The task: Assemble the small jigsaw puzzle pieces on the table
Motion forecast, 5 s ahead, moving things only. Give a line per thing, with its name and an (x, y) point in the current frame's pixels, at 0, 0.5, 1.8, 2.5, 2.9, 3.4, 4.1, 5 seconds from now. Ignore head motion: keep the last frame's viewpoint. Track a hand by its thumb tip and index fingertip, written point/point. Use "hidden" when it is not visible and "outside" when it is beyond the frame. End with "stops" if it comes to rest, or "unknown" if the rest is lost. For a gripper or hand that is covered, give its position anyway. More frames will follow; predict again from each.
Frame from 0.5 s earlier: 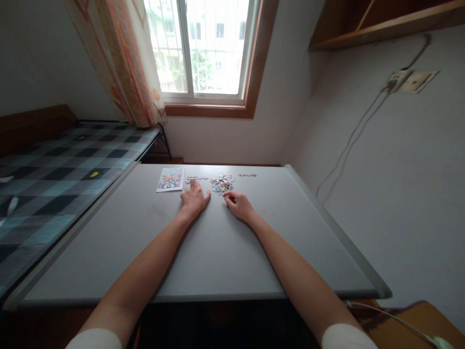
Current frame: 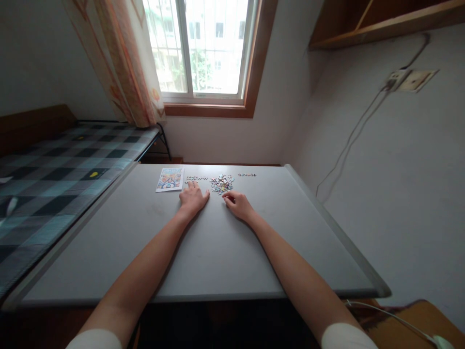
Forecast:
left hand: (208, 190)/(195, 184) (208, 190)/(197, 185) (203, 189)/(198, 189) (205, 191)/(203, 188) (206, 190)/(203, 188) (207, 191)/(207, 188) (221, 196)/(223, 193) (219, 194)/(221, 195)
right hand: (226, 199)/(222, 199) (226, 199)/(222, 199) (225, 199)/(221, 200) (241, 192)/(238, 190) (231, 197)/(228, 197) (233, 197)/(232, 198) (229, 192)/(229, 192) (230, 192)/(229, 192)

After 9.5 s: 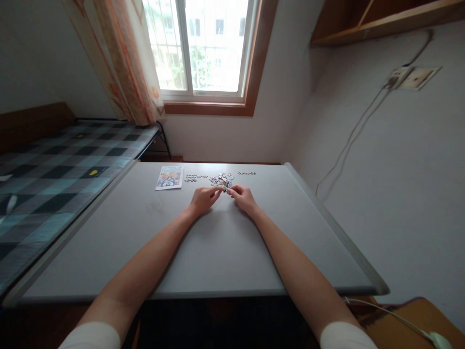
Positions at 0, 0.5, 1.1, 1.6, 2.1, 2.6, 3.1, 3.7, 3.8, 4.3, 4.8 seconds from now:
small jigsaw puzzle piece: (227, 191) (227, 191) (226, 194) (226, 193) (220, 187) (219, 187) (218, 186) (219, 186) (219, 187) (221, 202) (222, 201)
left hand: (220, 192)/(222, 191) (222, 193)/(223, 193) (224, 198)/(226, 188) (224, 197)/(225, 191) (220, 190)/(216, 184) (221, 189)/(214, 187) (219, 188)/(213, 185) (219, 189)/(214, 184) (219, 189)/(215, 183) (216, 190)/(218, 187) (215, 189)/(217, 187)
right hand: (229, 189)/(228, 193) (229, 189)/(229, 192) (226, 193)/(225, 187) (226, 194)/(224, 188) (225, 196)/(221, 191) (225, 196)/(220, 189) (225, 197)/(219, 189) (225, 198)/(219, 187) (225, 198)/(220, 185) (225, 196)/(221, 189) (222, 204)/(222, 201)

